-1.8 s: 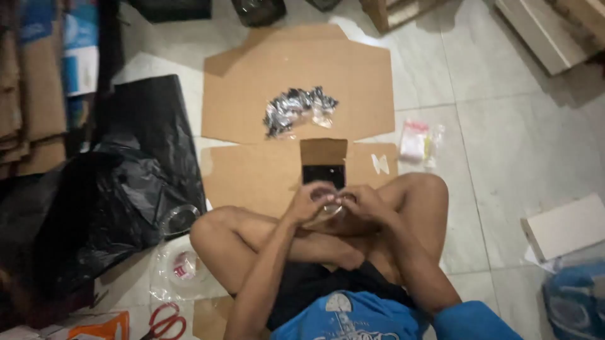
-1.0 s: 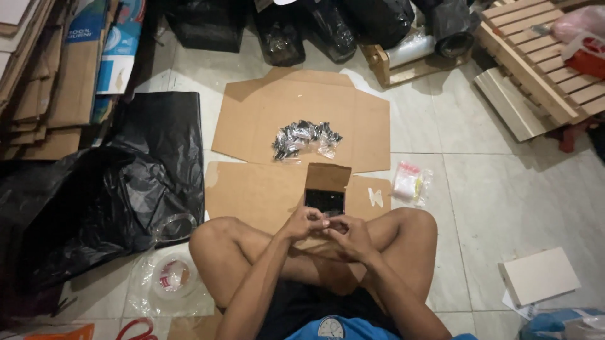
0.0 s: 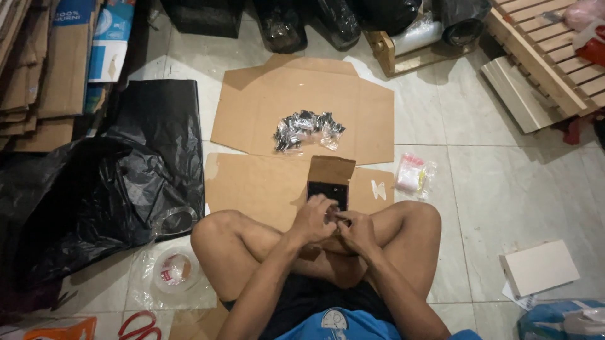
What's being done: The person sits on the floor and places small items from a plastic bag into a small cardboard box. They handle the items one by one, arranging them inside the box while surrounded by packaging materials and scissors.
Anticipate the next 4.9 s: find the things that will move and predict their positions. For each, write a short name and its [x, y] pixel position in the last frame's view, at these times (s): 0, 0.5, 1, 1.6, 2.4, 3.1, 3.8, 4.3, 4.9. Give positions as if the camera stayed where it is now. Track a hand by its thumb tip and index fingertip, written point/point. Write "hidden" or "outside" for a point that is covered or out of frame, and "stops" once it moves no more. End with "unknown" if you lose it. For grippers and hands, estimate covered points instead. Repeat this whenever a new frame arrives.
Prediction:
small clear zip bag: [333, 216] [336, 219] [339, 219] [301, 195] [305, 202] [301, 195] [308, 202] [307, 201] [293, 194]
left hand: [333, 225]/[336, 205] [333, 226]/[338, 209] [338, 215]/[335, 212] [319, 191]/[308, 189] [321, 193]/[311, 194] [312, 186]/[305, 189] [321, 195]/[310, 196] [316, 193]/[312, 197] [308, 183]/[302, 187]
right hand: [337, 222]/[333, 215] [336, 220]/[336, 213] [338, 221]/[338, 217] [337, 196]/[337, 189] [342, 195]/[342, 189] [325, 201]/[326, 196] [317, 200]/[317, 197] [314, 193]/[313, 189] [322, 199]/[323, 194]

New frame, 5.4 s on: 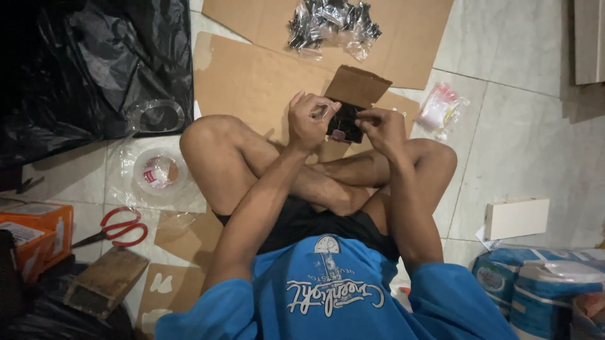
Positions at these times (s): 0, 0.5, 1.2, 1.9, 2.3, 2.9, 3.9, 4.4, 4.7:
small clear zip bag: [320, 112] [328, 122] [329, 135] [332, 135] [314, 114] [298, 118] [332, 130] [329, 125] [316, 114]
left hand: [343, 103]/[333, 106] [349, 112]/[336, 116] [351, 124]/[336, 127] [348, 121]/[339, 129] [333, 105]/[326, 111] [277, 90]/[305, 97] [346, 123]/[336, 128] [352, 122]/[336, 123] [339, 105]/[327, 111]
right hand: [360, 123]/[357, 113] [374, 125]/[370, 119] [352, 152]/[344, 149] [350, 141]/[345, 133] [360, 109]/[356, 102] [340, 120]/[338, 116] [342, 133]/[342, 127] [341, 126]/[343, 115] [354, 90]/[359, 84]

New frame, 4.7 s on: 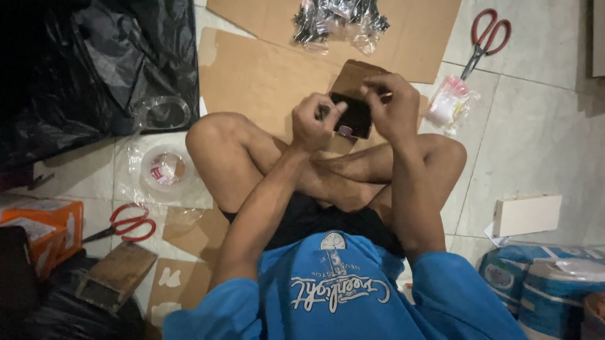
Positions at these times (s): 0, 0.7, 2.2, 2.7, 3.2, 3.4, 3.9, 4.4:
small clear zip bag: [321, 112] [321, 109] [324, 110] [323, 111] [322, 111] [327, 115] [339, 125] [322, 110]
left hand: [344, 103]/[332, 109] [342, 100]/[330, 103] [346, 100]/[332, 106] [345, 102]/[332, 107] [345, 102]/[330, 107] [350, 106]/[336, 111] [359, 120]/[344, 120] [343, 99]/[330, 106]
right hand: [360, 87]/[365, 81] [371, 115]/[367, 109] [358, 116]/[359, 105] [347, 114]/[354, 106] [361, 112]/[362, 108] [377, 108]/[379, 106] [357, 115]/[353, 107] [359, 116]/[363, 109]

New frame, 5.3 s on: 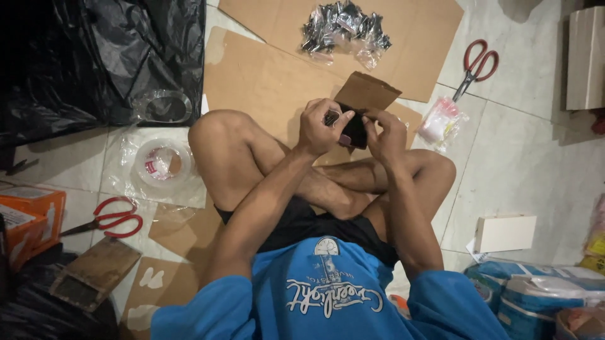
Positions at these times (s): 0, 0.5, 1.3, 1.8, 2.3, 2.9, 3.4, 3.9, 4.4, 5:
small clear zip bag: [331, 118] [330, 118] [331, 121] [342, 132] [348, 138] [344, 136] [341, 135] [344, 132] [387, 111] [390, 116]
left hand: [353, 112]/[339, 115] [352, 111]/[338, 115] [353, 114]/[339, 120] [362, 125]/[350, 130] [358, 133]/[352, 135] [358, 130]/[349, 132] [352, 131]/[349, 131] [355, 138]/[352, 130] [364, 144]/[333, 84] [362, 136]/[345, 93]
right hand: [363, 118]/[363, 113] [350, 130]/[351, 124] [350, 123]/[353, 116] [383, 140]/[376, 129] [364, 144]/[361, 134] [366, 144]/[361, 132] [346, 136]/[340, 129] [349, 146]/[348, 143] [401, 125]/[394, 127] [404, 127]/[398, 128]

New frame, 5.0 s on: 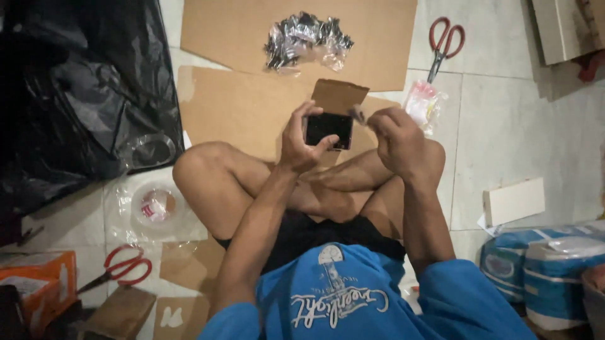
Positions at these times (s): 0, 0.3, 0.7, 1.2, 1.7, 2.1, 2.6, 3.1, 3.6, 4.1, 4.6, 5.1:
small clear zip bag: [358, 115] [334, 144] [329, 141] [333, 145] [333, 140] [333, 145] [331, 146] [331, 137] [333, 16] hidden hidden hidden
left hand: [337, 139]/[312, 102] [339, 138]/[341, 129] [325, 124]/[327, 125] [334, 136]/[334, 130] [328, 130]/[328, 127] [333, 134]/[335, 131] [333, 135]/[335, 134] [328, 128]/[327, 124] [308, 100]/[308, 99] [313, 108]/[312, 106] [321, 127]/[320, 123] [410, 140]/[405, 113]
right hand: [375, 122]/[369, 125] [346, 139]/[342, 139] [343, 132]/[343, 130] [340, 133]/[340, 137] [341, 132]/[342, 133] [337, 133]/[338, 133] [337, 136]/[338, 137] [336, 128]/[339, 128] [334, 15]/[338, 15] [417, 70]/[415, 68] [437, 112]/[432, 113] [417, 108]/[430, 102]

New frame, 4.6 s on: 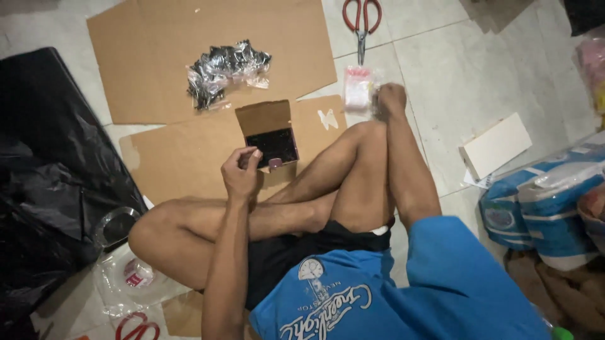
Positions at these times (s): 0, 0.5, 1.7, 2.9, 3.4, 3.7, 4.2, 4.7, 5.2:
pack of clear zip bags with red stripes: [360, 91] [354, 91] [323, 109] [317, 117] stops
left hand: [258, 152]/[256, 149] [356, 130]/[343, 105] [328, 168]/[313, 145] [291, 171]/[288, 170] [302, 178]/[295, 179] [298, 176]/[290, 178] [298, 180]/[291, 179] [298, 175]/[290, 172] [290, 179]/[287, 168]
right hand: [381, 89]/[377, 91] [355, 94]/[367, 83] [340, 103]/[347, 94] [287, 186]/[290, 172] [296, 185]/[290, 167] [296, 181]/[294, 167] [300, 178]/[305, 171] [302, 176]/[300, 172] [295, 180]/[290, 178]

